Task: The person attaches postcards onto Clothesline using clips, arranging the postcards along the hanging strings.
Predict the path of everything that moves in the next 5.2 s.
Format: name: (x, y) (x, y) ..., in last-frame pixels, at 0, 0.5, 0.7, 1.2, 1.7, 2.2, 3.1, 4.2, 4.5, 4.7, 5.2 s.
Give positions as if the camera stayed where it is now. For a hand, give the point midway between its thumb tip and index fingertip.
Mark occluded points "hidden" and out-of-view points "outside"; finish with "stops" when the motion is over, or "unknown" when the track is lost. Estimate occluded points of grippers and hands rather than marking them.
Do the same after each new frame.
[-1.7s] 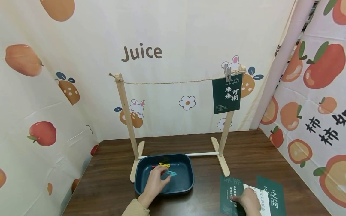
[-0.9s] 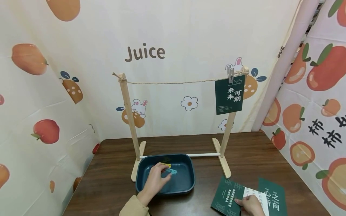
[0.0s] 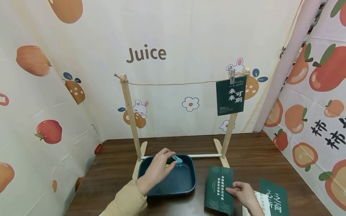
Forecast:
light blue clip: (177, 159) (178, 151) (179, 147) (184, 134) (188, 122) (192, 110) (195, 93) (199, 76) stops
dark green postcard with small white text: (220, 190) (212, 178) (211, 171) (209, 154) (206, 142) (206, 131) (204, 115) (202, 101) stops
left hand: (177, 159) (180, 150) (181, 146) (187, 133) (192, 118) (196, 106) (199, 88) (202, 70) stops
right hand: (229, 192) (222, 179) (221, 172) (219, 156) (217, 144) (217, 134) (215, 117) (212, 102) stops

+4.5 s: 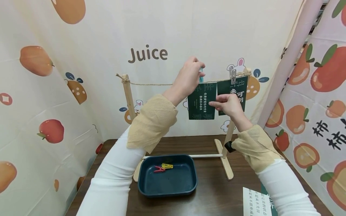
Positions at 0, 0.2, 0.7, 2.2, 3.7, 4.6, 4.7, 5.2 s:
light blue clip: (201, 75) (202, 74) (202, 76) (202, 85) stops
left hand: (203, 70) (205, 70) (204, 71) (204, 78) (197, 76) (178, 112) (177, 115) (173, 136)
right hand: (212, 102) (212, 102) (212, 101) (212, 102) (217, 106) (211, 133) (210, 135) (206, 152)

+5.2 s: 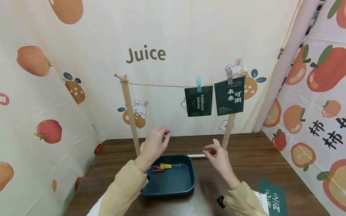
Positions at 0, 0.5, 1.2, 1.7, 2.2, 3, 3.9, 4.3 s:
left hand: (171, 135) (165, 150) (157, 166) (157, 171) (158, 171) (154, 173) (157, 172) (159, 170)
right hand: (204, 151) (201, 163) (196, 173) (194, 177) (194, 179) (194, 179) (193, 179) (201, 176)

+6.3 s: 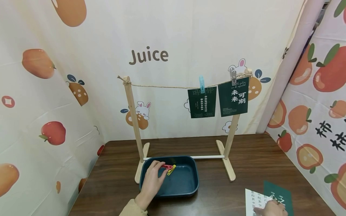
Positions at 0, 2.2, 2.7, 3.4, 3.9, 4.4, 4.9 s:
red clip: (167, 167) (167, 164) (167, 160) (168, 152) (170, 144) (170, 135) (171, 125)
white postcard with dark text: hidden hidden hidden (237, 183) (223, 172) (212, 160) (203, 147)
left hand: (167, 168) (167, 166) (167, 161) (167, 153) (170, 144) (170, 134) (171, 124)

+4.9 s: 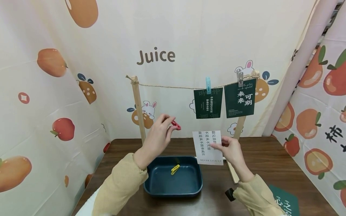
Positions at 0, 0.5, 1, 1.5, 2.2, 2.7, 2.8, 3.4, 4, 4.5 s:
red clip: (176, 125) (176, 116) (178, 106) (179, 98) (177, 92) (178, 87) (178, 86) (179, 81) (179, 83) (180, 86)
white postcard with dark text: (208, 148) (200, 135) (194, 127) (188, 120) (182, 114) (179, 109) (179, 109) (178, 106) stops
left hand: (176, 124) (177, 114) (179, 103) (180, 95) (178, 88) (178, 83) (179, 82) (179, 77) (179, 81) (182, 82)
right hand: (213, 143) (204, 131) (198, 123) (193, 115) (186, 109) (184, 104) (184, 104) (183, 102) stops

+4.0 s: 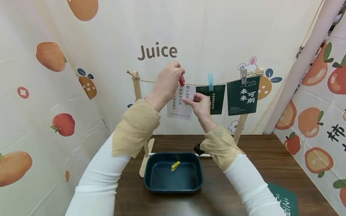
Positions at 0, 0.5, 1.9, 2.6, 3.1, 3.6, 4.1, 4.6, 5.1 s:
red clip: (182, 80) (183, 83) (181, 87) (182, 88) (182, 85) stops
left hand: (182, 78) (184, 78) (185, 82) (184, 83) (185, 80) (182, 80) (177, 100) (174, 126) (173, 145)
right hand: (185, 98) (185, 96) (184, 98) (185, 100) (189, 103) (196, 107) (199, 120) (200, 138) (200, 152)

